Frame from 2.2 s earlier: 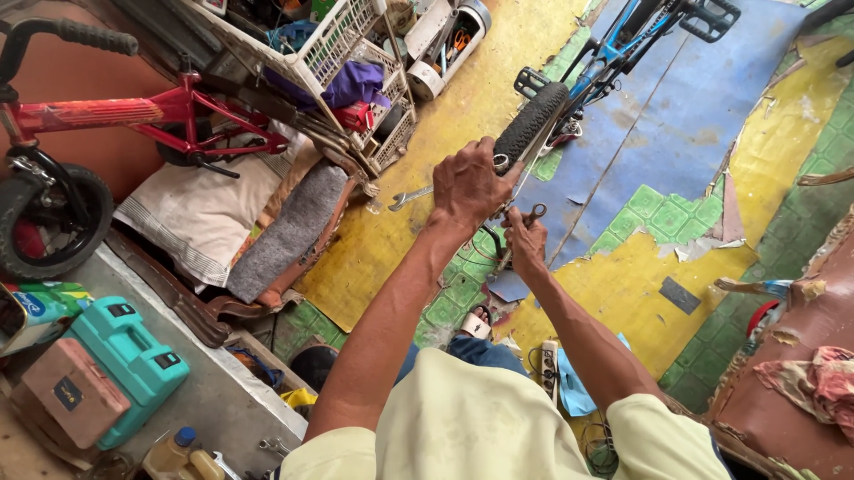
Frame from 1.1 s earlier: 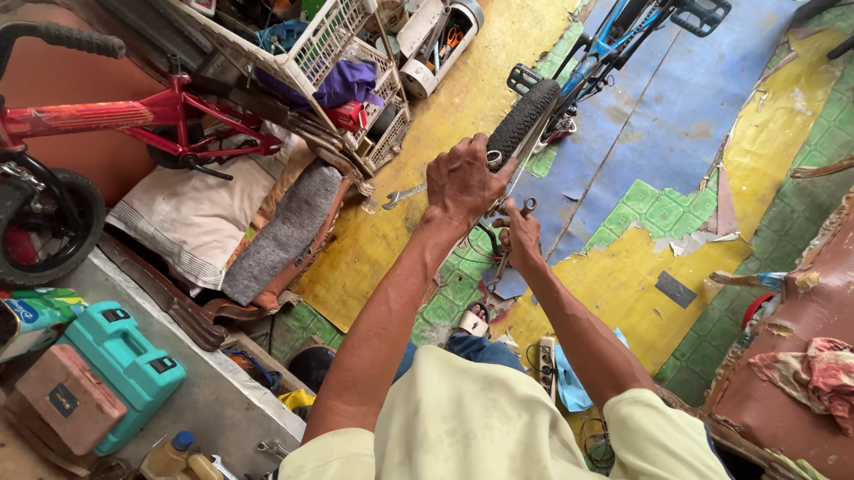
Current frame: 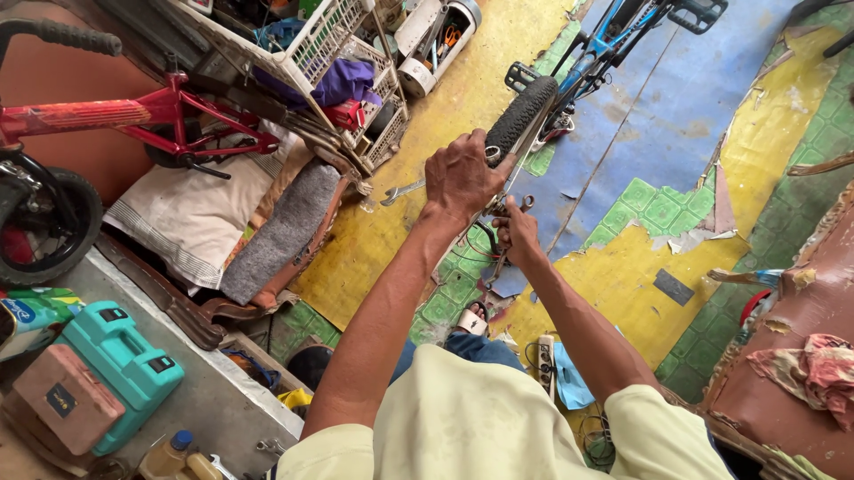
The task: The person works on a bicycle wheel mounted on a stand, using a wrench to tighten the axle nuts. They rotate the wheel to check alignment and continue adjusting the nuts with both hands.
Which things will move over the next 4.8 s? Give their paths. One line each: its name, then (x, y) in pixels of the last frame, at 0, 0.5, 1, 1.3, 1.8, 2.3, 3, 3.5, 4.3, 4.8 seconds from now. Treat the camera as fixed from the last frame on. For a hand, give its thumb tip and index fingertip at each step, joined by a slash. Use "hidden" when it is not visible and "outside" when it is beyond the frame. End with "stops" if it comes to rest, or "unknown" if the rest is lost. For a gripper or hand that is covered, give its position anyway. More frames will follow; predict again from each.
bicycle wheel with black tire: (504, 144) (505, 146) (504, 145) (505, 145) (504, 148) (500, 155) (504, 151) (505, 151) (501, 153) (495, 163)
offset double ring wrench: (515, 224) (516, 227) (515, 226) (514, 226) (509, 237) (498, 238) (499, 228) (502, 229) (497, 229) (490, 243)
right hand: (506, 189)/(499, 206) (508, 194)/(497, 205) (503, 192)/(498, 205) (508, 190)/(500, 205) (513, 198)/(505, 207) (512, 207)/(498, 206) (503, 199)/(497, 195) (499, 205)/(505, 192) (503, 205)/(485, 227) (505, 201)/(493, 227)

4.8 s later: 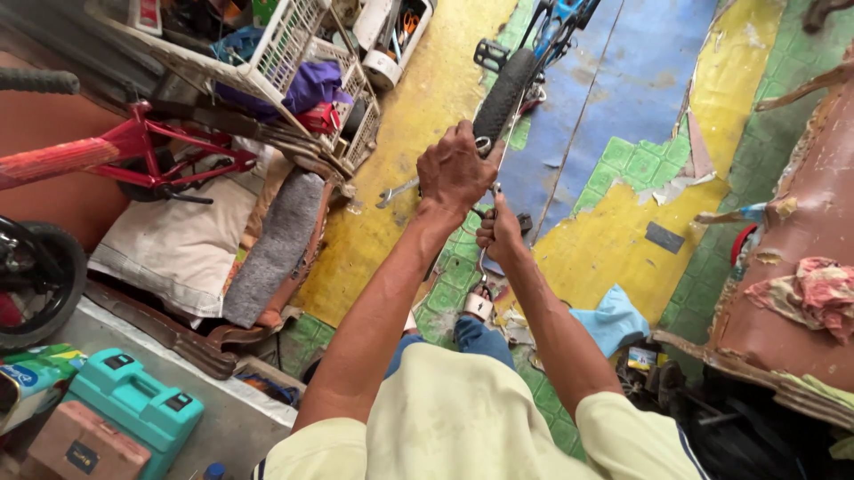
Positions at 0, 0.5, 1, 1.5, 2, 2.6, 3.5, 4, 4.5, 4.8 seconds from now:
bicycle wheel with black tire: (483, 144) (479, 150) (474, 167) (474, 167) (479, 170) (502, 169) stops
silver open-end combination wrench: (418, 181) (398, 239) (361, 309) (384, 265) (476, 125) (349, 310) (569, 470) (583, 476) outside (489, 216)
offset double ring wrench: (491, 224) (517, 217) (524, 235) (528, 245) (540, 248) (542, 249) (546, 251) stops
left hand: (506, 142)/(473, 137) (463, 218)/(438, 200) (388, 293)/(366, 286) (407, 252)/(400, 244) (506, 125)/(470, 128) (360, 287)/(352, 294) outside unknown
right hand: (499, 181)/(491, 208) (519, 205)/(507, 232) (521, 227)/(515, 254) (526, 235)/(520, 259) (538, 243)/(531, 264) (538, 241)/(538, 261) (541, 246)/(540, 265) stops

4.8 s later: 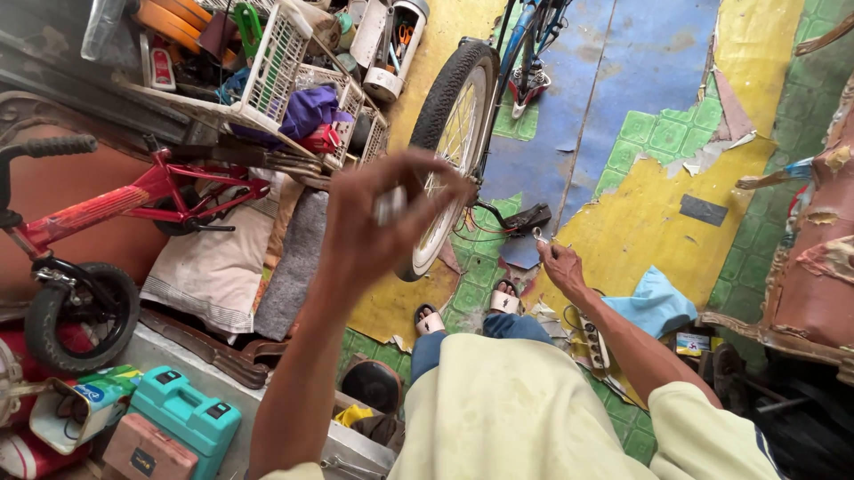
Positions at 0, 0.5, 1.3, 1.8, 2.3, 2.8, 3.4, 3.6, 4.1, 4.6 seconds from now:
silver open-end combination wrench: (392, 205) (400, 136) (353, 290) (361, 179) (392, 153) (361, 319) (352, 211) (369, 167) (393, 184) (361, 316)
offset double ring wrench: (542, 241) (553, 248) (541, 241) (551, 248) (563, 254) (553, 245) (557, 249) (564, 250) (564, 255) (541, 245)
left hand: (453, 193)/(450, 177) (445, 129)/(412, 123) (365, 267)/(360, 277) (393, 155)/(377, 156) (430, 136)/(407, 137) (377, 300)/(371, 303) (374, 181)/(372, 184) (407, 142)/(388, 141) (422, 160)/(404, 156) (375, 296)/(369, 303)
right hand: (531, 233)/(539, 255) (544, 242)/(551, 261) (529, 237)/(544, 255) (539, 242)/(555, 259) (547, 249)/(560, 266) (539, 242)/(553, 257) (541, 243)/(555, 259) (548, 246)/(562, 262) (549, 252)/(563, 267) (529, 245)/(545, 257)

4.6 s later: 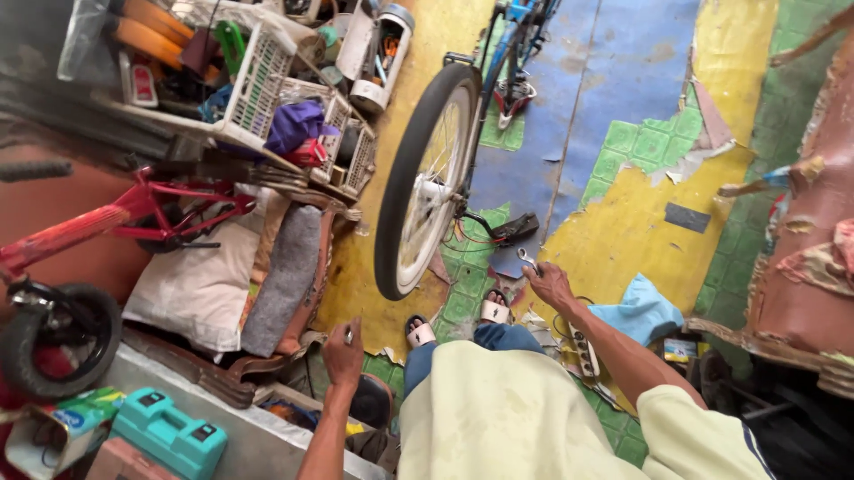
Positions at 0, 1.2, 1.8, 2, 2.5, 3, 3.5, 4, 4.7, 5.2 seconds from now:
bicycle wheel with black tire: (428, 183) (434, 176) (440, 170) (442, 163) (446, 166) (449, 170) (450, 175) (448, 173) stops
silver open-end combination wrench: (348, 335) (361, 221) (359, 218) stops
offset double ring wrench: (527, 260) (461, 249) (457, 242) (457, 243) (444, 231) (457, 238) (459, 208) (465, 194) stops
left hand: (362, 315)/(356, 321) (417, 191)/(381, 181) (430, 171)/(401, 170) (433, 166)/(405, 174) (431, 171)/(406, 175) (432, 170)/(407, 167) stops
right hand: (516, 259)/(532, 271) (468, 201)/(453, 219) (461, 192)/(448, 208) (461, 192)/(457, 210) (485, 180)/(512, 153) (446, 252)/(462, 245) (452, 194)/(454, 201) (466, 182)/(462, 203) (455, 191)/(461, 194) (456, 192)/(458, 201)

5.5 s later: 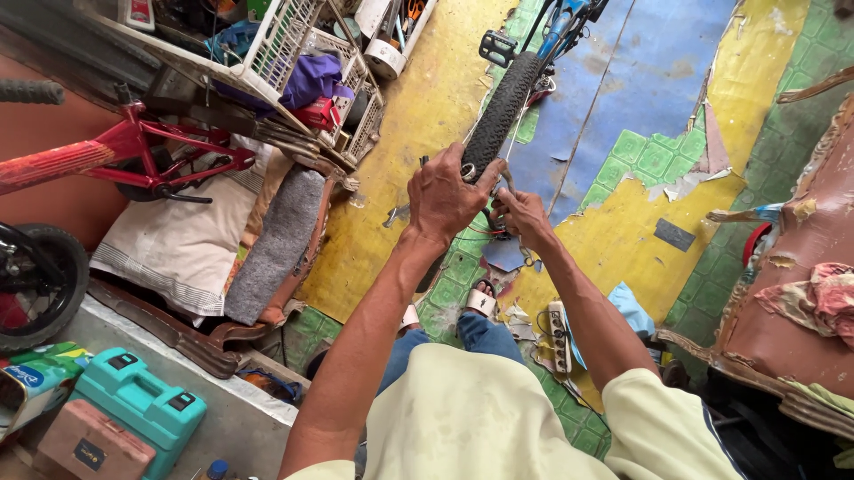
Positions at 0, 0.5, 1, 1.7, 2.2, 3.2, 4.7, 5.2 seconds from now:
bicycle wheel with black tire: (479, 160) (479, 160) (478, 160) (481, 156) (478, 158) (481, 156) (469, 191) (469, 191)
silver open-end combination wrench: (412, 205) (412, 205) (413, 205) (417, 201) (415, 202) (416, 202) (491, 185) (548, 217)
offset double ring wrench: (514, 200) (515, 200) (516, 207) (515, 207) (514, 206) (513, 202) (520, 189) (462, 119)
left hand: (502, 166)/(468, 162) (502, 165)/(466, 164) (503, 163)/(467, 160) (505, 159)/(470, 156) (502, 162)/(467, 160) (507, 159)/(467, 156) (513, 161)/(537, 176) (496, 111)/(517, 141)
right hand: (499, 187)/(495, 202) (496, 187)/(492, 197) (498, 184)/(496, 195) (500, 181)/(494, 192) (497, 182)/(491, 196) (495, 185)/(492, 189) (540, 201)/(509, 196) (551, 205)/(542, 203)

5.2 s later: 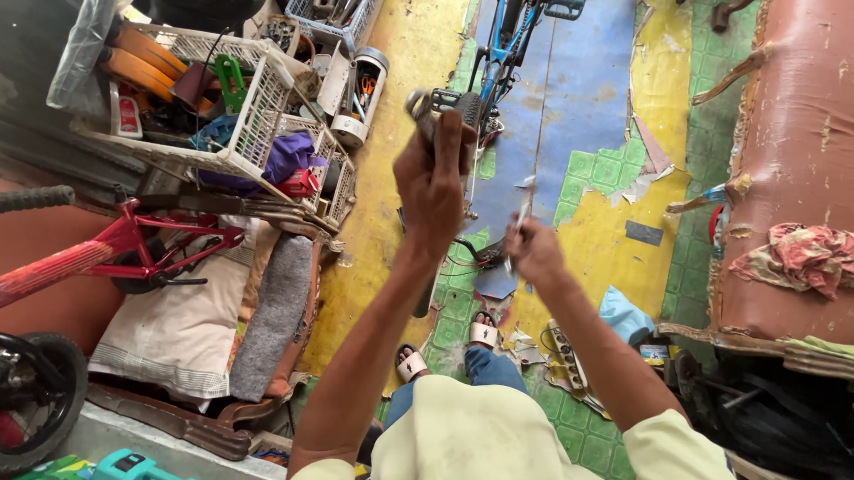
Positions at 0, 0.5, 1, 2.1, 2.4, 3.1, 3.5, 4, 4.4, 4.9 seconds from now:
silver open-end combination wrench: (520, 224) (466, 252) (464, 250) (465, 240) (460, 262) (474, 240) (475, 234) (477, 261) (505, 239) (470, 261)
offset double ring wrench: (426, 123) (411, 192) (419, 192) stops
left hand: (451, 125)/(474, 148) (469, 167)/(440, 163) (471, 162)/(444, 163) (473, 159)/(447, 158) stops
right hand: (520, 213)/(512, 213) (464, 243)/(452, 243) (462, 231)/(451, 235) (454, 234)/(459, 233) (449, 252)/(452, 259) (470, 217)/(460, 226) (465, 211)/(462, 216) (467, 250)/(472, 251) (507, 238)/(493, 245) (467, 249)/(458, 253)

